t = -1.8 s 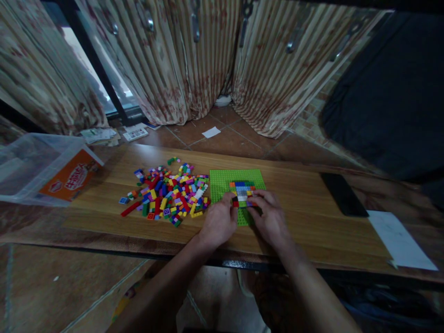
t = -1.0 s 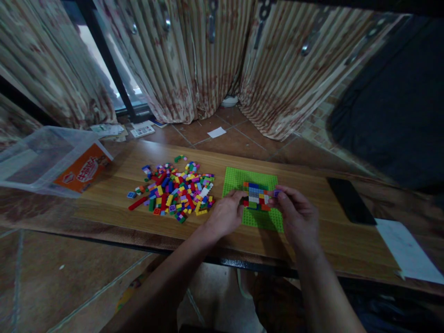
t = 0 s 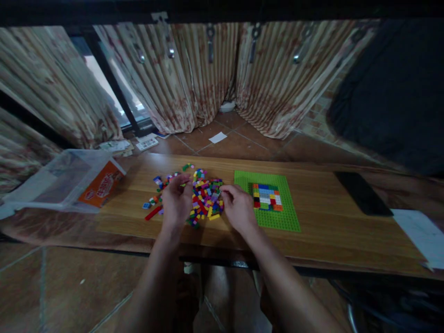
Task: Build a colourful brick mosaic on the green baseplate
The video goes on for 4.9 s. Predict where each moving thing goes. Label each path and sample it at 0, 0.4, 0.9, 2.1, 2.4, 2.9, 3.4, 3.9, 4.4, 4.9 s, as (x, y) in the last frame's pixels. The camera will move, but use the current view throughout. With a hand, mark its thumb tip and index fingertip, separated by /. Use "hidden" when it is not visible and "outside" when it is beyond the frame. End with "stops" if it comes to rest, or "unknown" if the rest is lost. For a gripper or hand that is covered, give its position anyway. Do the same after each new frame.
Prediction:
small red brick: hidden hidden (278, 206) (276, 195) (277, 195) hidden hidden hidden hidden hidden
small dark blue brick: hidden hidden hidden hidden hidden hidden hidden (213, 209) (243, 200) (271, 205)
left hand: (193, 182)/(191, 177) (206, 186)/(207, 181) (243, 208)/(246, 199) (245, 213)/(246, 203) (247, 214)/(247, 203) (241, 204)/(246, 198) (192, 181)/(194, 177) (193, 189)/(198, 187) (212, 193)/(216, 188) (230, 196)/(235, 194)
right hand: (225, 193)/(218, 190) (221, 214)/(214, 215) (276, 207)/(280, 201) (274, 205)/(274, 204) (273, 204)/(274, 204) (298, 188)/(302, 184) (226, 208)/(221, 206) (215, 209)/(209, 210) (244, 202)/(240, 196) (272, 206)/(270, 203)

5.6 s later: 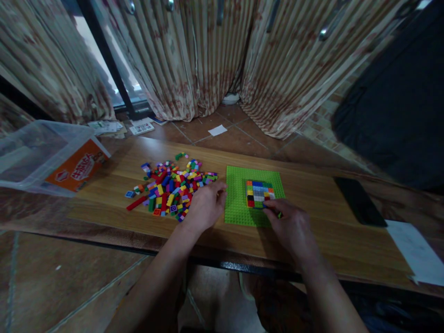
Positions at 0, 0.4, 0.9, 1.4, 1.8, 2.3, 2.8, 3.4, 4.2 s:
left hand: (224, 193)/(231, 191) (222, 192)/(229, 191) (230, 198)/(235, 195) (224, 193)/(231, 191) (196, 176)/(200, 172) (178, 172)/(181, 168) (158, 167)/(161, 162) (163, 169)/(165, 164) (188, 197)/(194, 199)
right hand: (267, 209)/(262, 206) (267, 206)/(265, 207) (264, 206)/(263, 207) (290, 191)/(291, 191) (256, 198)/(253, 197) (215, 211)/(209, 211) (196, 217)/(189, 214) (196, 212)/(191, 207) (208, 207)/(202, 204)

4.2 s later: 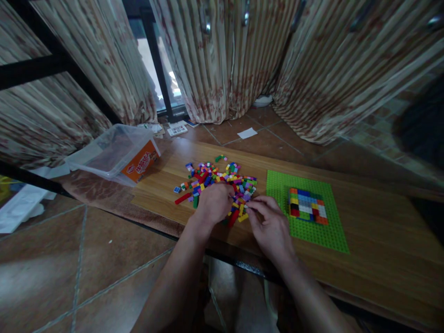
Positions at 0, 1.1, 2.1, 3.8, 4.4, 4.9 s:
small blue brick: hidden (284, 201) (322, 214) hidden (330, 224) (330, 224)
left hand: (229, 197)/(233, 200) (274, 203)/(268, 208) (273, 201)/(269, 206) (271, 204)/(270, 211) (271, 205)/(270, 213) (283, 210)/(283, 196)
right hand: (251, 210)/(244, 206) (274, 205)/(269, 197) (319, 219)/(312, 212) unknown

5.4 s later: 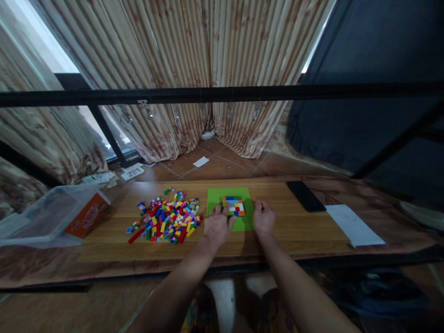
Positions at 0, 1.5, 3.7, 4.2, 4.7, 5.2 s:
left hand: (234, 217)/(228, 205) (226, 229)/(225, 215) (233, 227)/(219, 216) (222, 217)/(218, 212) (228, 195)/(226, 188) (223, 194)/(222, 188)
right hand: (259, 202)/(253, 204) (256, 212)/(251, 213) unknown

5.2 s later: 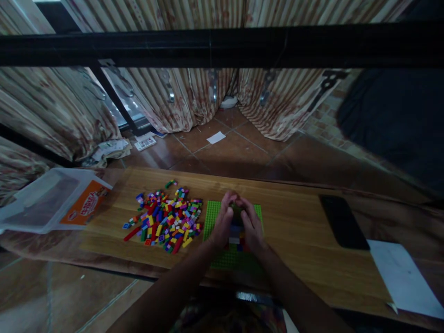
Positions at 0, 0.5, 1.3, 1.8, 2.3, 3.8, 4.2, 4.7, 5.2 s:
long red brick: (178, 245) (178, 245) (178, 245) (178, 245) (180, 240) (239, 218) stops
left hand: (231, 208)/(231, 193) (215, 222)/(214, 213) (232, 243)/(226, 233) (198, 259)/(200, 247) (177, 250)/(177, 243) (234, 217)/(236, 218) stops
right hand: (242, 212)/(240, 199) (266, 219)/(263, 212) (245, 244)/(247, 235) (248, 250)/(251, 237) (242, 251)/(247, 237) (246, 219)/(242, 218) stops

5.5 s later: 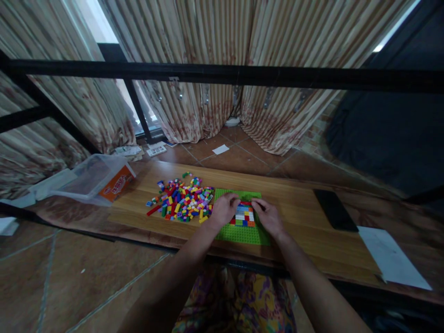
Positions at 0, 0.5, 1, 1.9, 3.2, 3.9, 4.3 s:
long red brick: (154, 210) (154, 210) (152, 212) (249, 214) (248, 204) stops
left hand: (237, 200)/(239, 199) (189, 227)/(193, 223) (151, 215)/(152, 210) (244, 209)/(247, 213) (240, 200)/(241, 198) stops
right hand: (253, 202)/(250, 201) (238, 224)/(250, 206) (239, 224)/(249, 208) (253, 214)/(249, 211) (255, 202)/(254, 203) (252, 201)/(251, 203) (251, 200)/(251, 202)

